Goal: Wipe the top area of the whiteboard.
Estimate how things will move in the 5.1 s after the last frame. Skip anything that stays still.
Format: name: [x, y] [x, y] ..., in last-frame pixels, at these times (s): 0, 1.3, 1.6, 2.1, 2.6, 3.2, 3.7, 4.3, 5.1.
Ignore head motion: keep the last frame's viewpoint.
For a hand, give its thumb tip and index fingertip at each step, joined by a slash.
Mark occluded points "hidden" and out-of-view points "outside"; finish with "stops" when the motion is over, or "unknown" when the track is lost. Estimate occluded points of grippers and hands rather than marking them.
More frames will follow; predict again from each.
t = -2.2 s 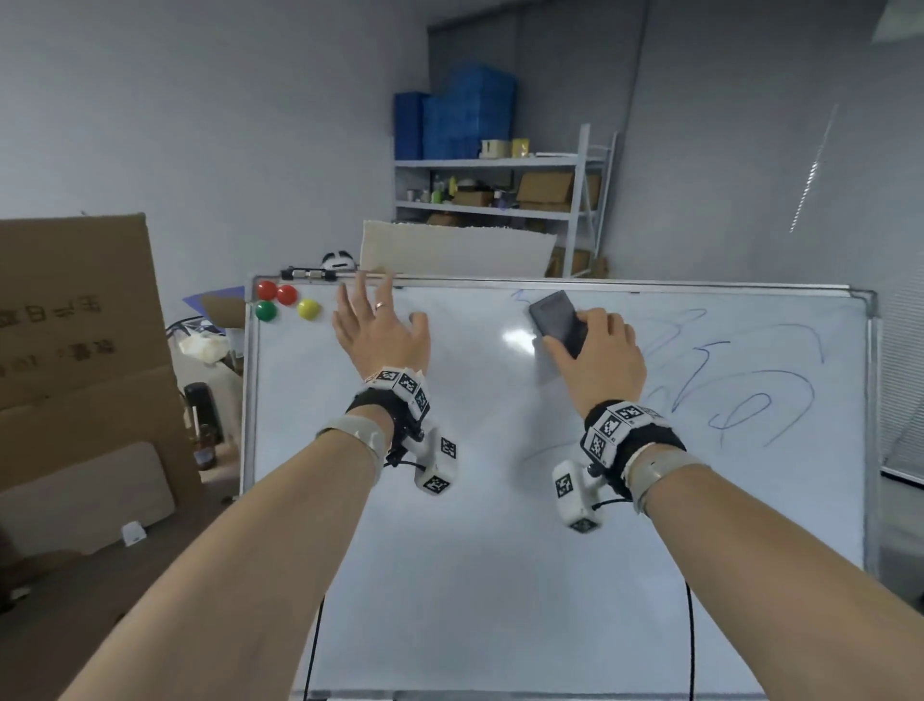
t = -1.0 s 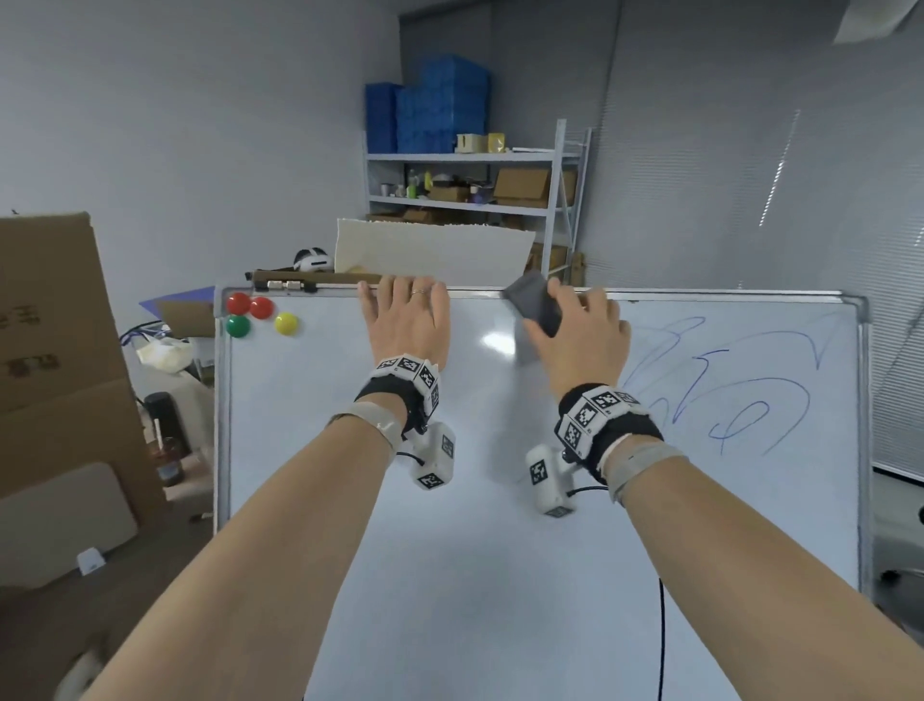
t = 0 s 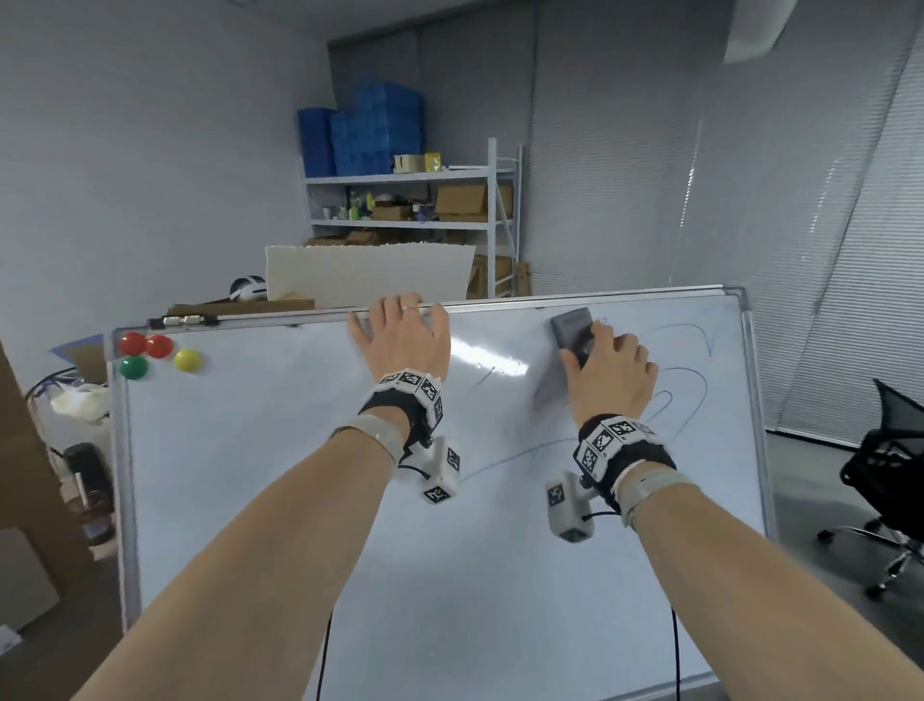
dark gray whiteboard eraser: [575, 335] [611, 329] [620, 332] [696, 336] [686, 315] [732, 307] [723, 340] [711, 360] [674, 389]
left hand: [433, 308]/[421, 303] [516, 315]/[506, 296] [512, 319]/[501, 300] [514, 324]/[497, 301] [579, 311]/[558, 294] [602, 315]/[584, 294] [603, 316]/[585, 293] [609, 321]/[587, 292] [546, 406]/[499, 376]
right hand: [561, 349]/[595, 333] [603, 345]/[623, 321] [611, 347]/[634, 323] [681, 344]/[713, 336] [679, 327]/[699, 310] [724, 316]/[747, 300] [714, 352]/[733, 332] [708, 373]/[727, 346] [670, 407]/[681, 374]

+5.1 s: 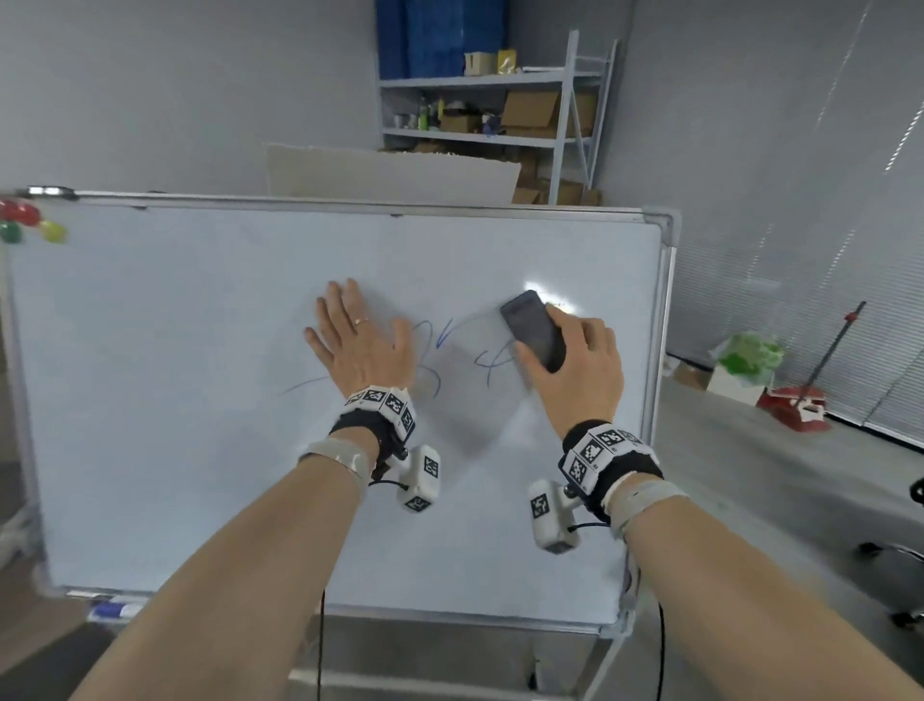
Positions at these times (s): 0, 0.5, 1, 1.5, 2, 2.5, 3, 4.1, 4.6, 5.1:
dark gray whiteboard eraser: [534, 328] [446, 329] [342, 323] [312, 360] [262, 406] [368, 344] [418, 324] [484, 355] [447, 368] [509, 348]
left hand: [394, 325]/[345, 286] [349, 297]/[304, 261] [274, 289]/[233, 263] [244, 320]/[207, 286] [203, 349]/[157, 323] [268, 334]/[223, 296] [312, 327]/[254, 299] [404, 319]/[348, 280] [381, 331]/[330, 292] [373, 334]/[330, 290]
right hand: [522, 347]/[551, 313] [440, 343]/[465, 310] [334, 336]/[359, 303] [309, 378]/[326, 340] [264, 426]/[272, 387] [359, 360]/[390, 330] [405, 341]/[440, 314] [479, 372]/[502, 337] [445, 387]/[462, 351] [496, 356]/[534, 348]

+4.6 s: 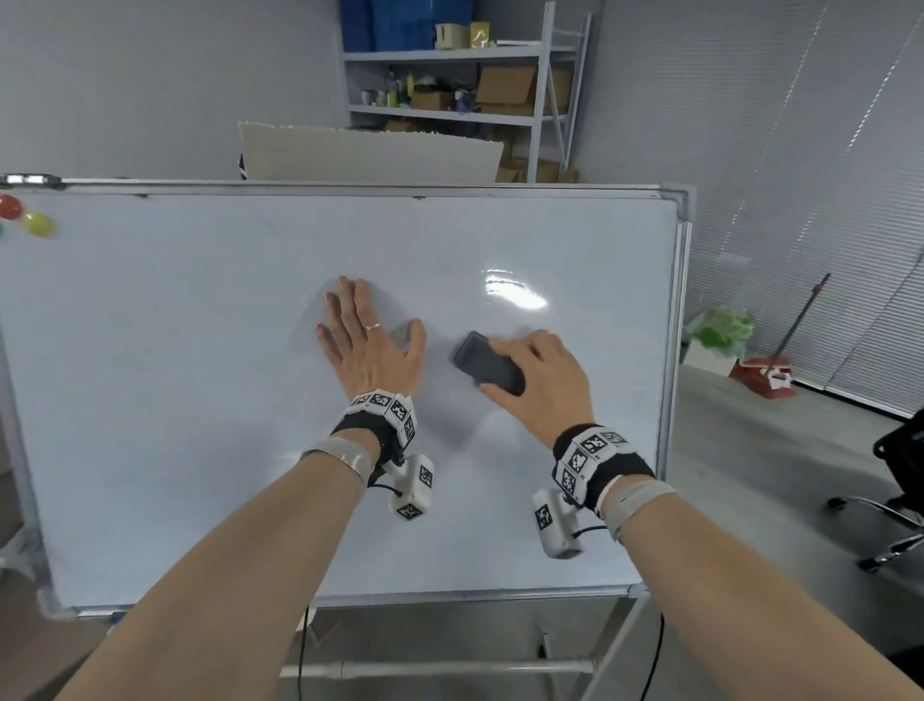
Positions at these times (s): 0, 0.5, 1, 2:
dark gray whiteboard eraser: [488, 363] [549, 338] [289, 386] [245, 614]
left hand: [414, 327]/[357, 287] [406, 330]/[356, 285] [197, 395]/[137, 358] [127, 566]/[97, 539]
right hand: [487, 383]/[502, 344] [537, 347]/[574, 337] [289, 408]/[305, 370] [244, 625]/[261, 600]

